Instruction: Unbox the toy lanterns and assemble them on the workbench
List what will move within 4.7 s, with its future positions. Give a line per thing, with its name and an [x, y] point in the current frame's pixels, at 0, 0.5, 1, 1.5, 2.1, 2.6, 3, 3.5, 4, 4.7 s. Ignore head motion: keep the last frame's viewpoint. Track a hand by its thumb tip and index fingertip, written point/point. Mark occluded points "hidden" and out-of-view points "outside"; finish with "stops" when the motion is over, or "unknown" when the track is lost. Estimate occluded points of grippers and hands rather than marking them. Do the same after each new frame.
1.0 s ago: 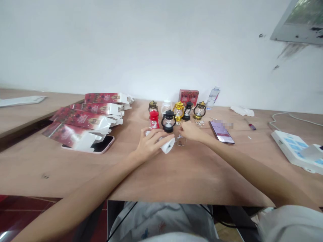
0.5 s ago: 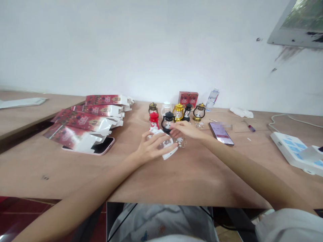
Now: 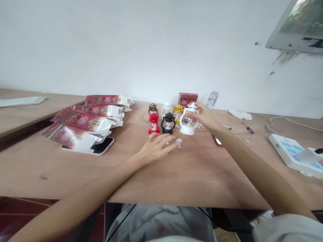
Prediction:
white toy lantern: [189, 120] [180, 124] [183, 126] stops
red lantern box: [183, 99] [183, 99] [183, 99] [183, 100] [181, 89] [172, 128] [170, 135] [169, 135] [171, 136] [156, 125]
left hand: [168, 146]/[178, 145] [169, 155]/[168, 156] [177, 161]/[184, 156] [179, 160]/[184, 152] [179, 159]/[184, 153] [164, 128]/[157, 115] [159, 131]/[158, 131] [158, 131]/[156, 129] [165, 142]/[159, 129] [154, 139]/[133, 109]
right hand: [184, 114]/[186, 109] [177, 121]/[180, 115] [189, 94]/[186, 96] [181, 102]/[180, 94] [180, 92]/[188, 82] [193, 123]/[190, 112] [197, 131]/[190, 125] [187, 136]/[186, 140] [185, 139]/[183, 135] [212, 119]/[214, 119]

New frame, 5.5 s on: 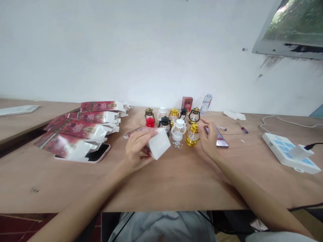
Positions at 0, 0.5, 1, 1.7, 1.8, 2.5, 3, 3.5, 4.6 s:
red lantern box: [152, 139] [152, 145] [152, 144] [157, 148] [158, 148] [90, 114] [90, 116] stops
gold toy lantern: [193, 134] [194, 134] [194, 134] [194, 134] [194, 134] [192, 136] [191, 135] [182, 155] [165, 146]
right hand: [199, 127]/[198, 121] [176, 152]/[172, 150] [172, 157]/[175, 145] [176, 158]/[171, 143] [178, 159]/[170, 145] [187, 143]/[187, 132] [188, 137]/[189, 125] unknown

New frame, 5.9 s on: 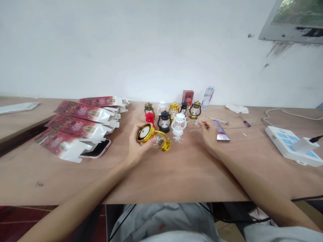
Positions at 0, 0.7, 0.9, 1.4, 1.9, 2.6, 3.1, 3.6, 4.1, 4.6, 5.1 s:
gold toy lantern: [153, 137] [151, 138] [151, 138] [155, 140] [162, 150] [162, 150] [163, 149] [164, 147] [160, 141] [161, 143] [164, 148]
thin wire lantern handle: [196, 129] hidden hidden hidden [190, 137] stops
small white battery cover: [144, 132] [149, 134] [149, 134] [156, 140] [166, 151] [166, 151] [166, 148] [167, 147] [187, 132] [189, 134] [188, 135]
left hand: [157, 137]/[148, 130] [161, 140]/[151, 130] [160, 139]/[151, 130] [164, 147]/[155, 133] [167, 153]/[169, 143] [170, 154]/[169, 144] [170, 152]/[168, 142] [171, 151]/[167, 142] [163, 147]/[162, 136] [163, 148]/[163, 137] [168, 150]/[168, 140]
right hand: [199, 121]/[198, 123] [192, 133]/[193, 132] [197, 125]/[198, 126] [191, 137]/[190, 138] [174, 149]/[171, 147] [172, 154]/[168, 155] [172, 155]/[165, 153] [170, 155]/[167, 153] [188, 133]/[186, 133] [191, 133]/[190, 134] [175, 147]/[171, 146]

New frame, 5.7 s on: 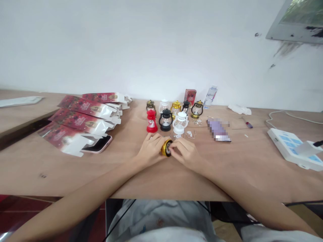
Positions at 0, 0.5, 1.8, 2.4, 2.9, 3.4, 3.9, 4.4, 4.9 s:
gold toy lantern: [166, 148] [166, 147] [167, 147] [166, 146] [164, 142] [160, 143] stops
left hand: [170, 150]/[170, 141] [171, 150]/[170, 140] [171, 150]/[170, 140] [171, 149]/[170, 139] [168, 147]/[168, 136] [170, 146]/[176, 148] [166, 143]/[174, 141] [166, 143]/[173, 141] [167, 145]/[175, 144]
right hand: [173, 148]/[171, 150] [174, 147]/[171, 149] [174, 147]/[171, 148] [172, 146]/[170, 146] [178, 138]/[180, 137] [167, 150]/[168, 158] [183, 133]/[191, 137] [187, 131]/[189, 129] [189, 127]/[189, 129]

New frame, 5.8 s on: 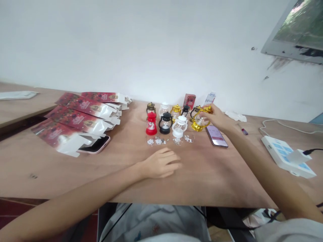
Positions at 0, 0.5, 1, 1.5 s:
gold toy lantern: [201, 118] [192, 125] stops
left hand: [175, 168]/[181, 168] [175, 167]/[175, 168] [188, 172]/[191, 171] [187, 172]/[190, 171]
right hand: [200, 114]/[202, 110] [189, 120]/[191, 113] [192, 124]/[191, 116] [190, 122]/[193, 116]

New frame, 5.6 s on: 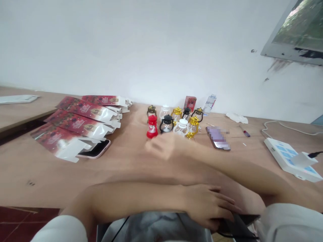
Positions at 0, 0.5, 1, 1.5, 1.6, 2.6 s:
red lantern box: [190, 104] [189, 103] [191, 103] [193, 88] [190, 77] hidden
right hand: [151, 149]/[146, 149] [191, 101]/[190, 95] [188, 107]/[190, 97] [190, 86]/[197, 80] [186, 77]/[193, 64] [118, 171]/[105, 170]

